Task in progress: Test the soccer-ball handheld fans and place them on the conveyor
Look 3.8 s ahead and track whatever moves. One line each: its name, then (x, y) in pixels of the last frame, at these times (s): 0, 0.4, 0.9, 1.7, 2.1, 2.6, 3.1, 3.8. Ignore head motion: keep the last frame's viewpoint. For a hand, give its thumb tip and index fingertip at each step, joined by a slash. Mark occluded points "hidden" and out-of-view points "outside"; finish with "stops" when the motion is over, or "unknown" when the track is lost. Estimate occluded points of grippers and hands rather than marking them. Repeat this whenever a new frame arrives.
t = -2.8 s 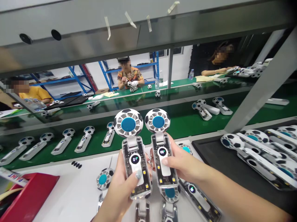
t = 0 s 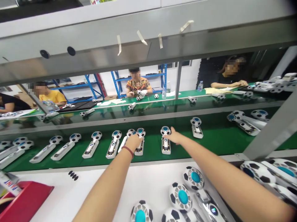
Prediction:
soccer-ball handheld fan: (140, 141) (143, 141) (140, 188) (140, 187) (144, 188) (144, 199) (143, 200) (139, 201)
soccer-ball handheld fan: (166, 140) (173, 138) (167, 157) (174, 166) (179, 171) (181, 180) (179, 184) (179, 185)
left hand: (141, 135)/(139, 134) (148, 135)/(145, 134) (138, 159)/(138, 160) (150, 183)/(146, 167) (154, 200)/(151, 174) (149, 207)/(144, 167) (151, 215)/(145, 168) (149, 211)/(144, 167)
right hand: (165, 135)/(172, 126) (167, 134)/(167, 133) (166, 163)/(161, 147) (172, 173)/(169, 149) (176, 185)/(170, 150) (179, 195)/(168, 154) (179, 209)/(168, 151) (177, 207)/(169, 153)

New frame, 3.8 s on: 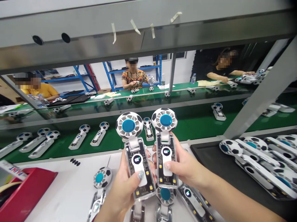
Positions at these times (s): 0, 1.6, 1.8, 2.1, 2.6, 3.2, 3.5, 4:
soccer-ball handheld fan: (136, 157) (129, 128) (132, 129) stops
soccer-ball handheld fan: (166, 149) (226, 107) stops
soccer-ball handheld fan: (94, 130) (94, 130) (117, 126) (151, 120) (125, 153) (128, 149) (137, 157) (140, 154)
soccer-ball handheld fan: (148, 129) (148, 129) (167, 123) (168, 119) (170, 135) (159, 136) (165, 143) (169, 144)
left hand: (144, 170)/(140, 145) (136, 124)/(131, 119) unknown
right hand: (164, 165)/(160, 133) (179, 117)/(179, 109) (161, 125)/(164, 120) (162, 123)/(164, 122) (163, 128)/(158, 128) (157, 144)/(157, 134) (162, 154)/(159, 132) (166, 157)/(160, 133)

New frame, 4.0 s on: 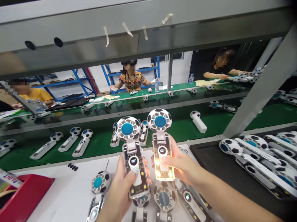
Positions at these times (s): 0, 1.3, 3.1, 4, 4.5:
soccer-ball handheld fan: (133, 158) (133, 159) (126, 135) (141, 121) (141, 121)
soccer-ball handheld fan: (162, 146) (160, 150) hidden (225, 113) (225, 113)
soccer-ball handheld fan: (115, 135) (115, 135) (115, 135) (149, 127) (135, 151)
soccer-ball handheld fan: (119, 128) (119, 128) (119, 128) (166, 122) (171, 130)
left hand: (138, 166)/(135, 151) (140, 171)/(136, 153) (130, 133)/(121, 120) (154, 128)/(153, 128) (143, 161)/(132, 136)
right hand: (162, 159)/(157, 135) (160, 167)/(156, 136) unknown

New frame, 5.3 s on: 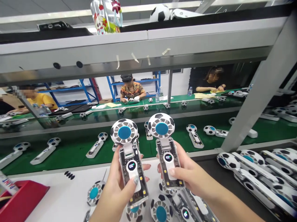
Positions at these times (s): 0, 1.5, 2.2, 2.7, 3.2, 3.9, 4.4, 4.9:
soccer-ball handheld fan: (131, 163) hidden (120, 140) (120, 140) (120, 140) hidden hidden hidden
soccer-ball handheld fan: (167, 153) hidden (182, 130) stops
soccer-ball handheld fan: (112, 140) (112, 140) (140, 137) (135, 133) (124, 161) (128, 167) (128, 173) (129, 174)
soccer-ball handheld fan: (99, 148) (99, 148) (155, 139) (153, 139) (149, 161) (148, 163) (154, 165) (155, 167)

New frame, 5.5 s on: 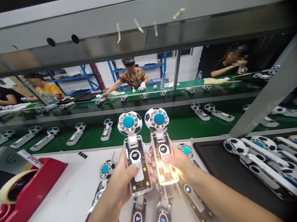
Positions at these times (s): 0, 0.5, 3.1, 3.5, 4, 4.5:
soccer-ball handheld fan: hidden hidden hidden (182, 115) (169, 132) (169, 134)
soccer-ball handheld fan: (135, 154) (134, 155) (176, 113) stops
soccer-ball handheld fan: (163, 147) (162, 147) (188, 112) stops
soccer-ball handheld fan: (107, 130) (107, 130) (134, 126) (143, 121) (140, 139) (139, 137)
left hand: (142, 162)/(140, 146) (142, 168)/(139, 146) (138, 125)/(136, 126) (146, 122)/(146, 125) (145, 145)/(133, 133) (145, 149)/(131, 131)
right hand: (162, 156)/(153, 142) (165, 163)/(154, 142) unknown

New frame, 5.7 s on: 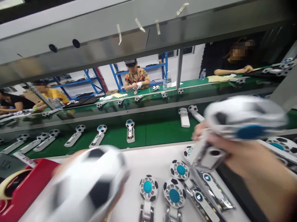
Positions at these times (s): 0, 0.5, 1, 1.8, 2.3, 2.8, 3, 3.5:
soccer-ball handheld fan: (227, 136) (187, 124) (175, 121) (189, 117) stops
soccer-ball handheld fan: (130, 131) (130, 131) (130, 131) (165, 125) (173, 138) (155, 139) (164, 132) (169, 144)
soccer-ball handheld fan: (98, 136) (98, 136) (98, 136) (114, 140) (130, 159) (132, 151) (133, 149) (137, 150)

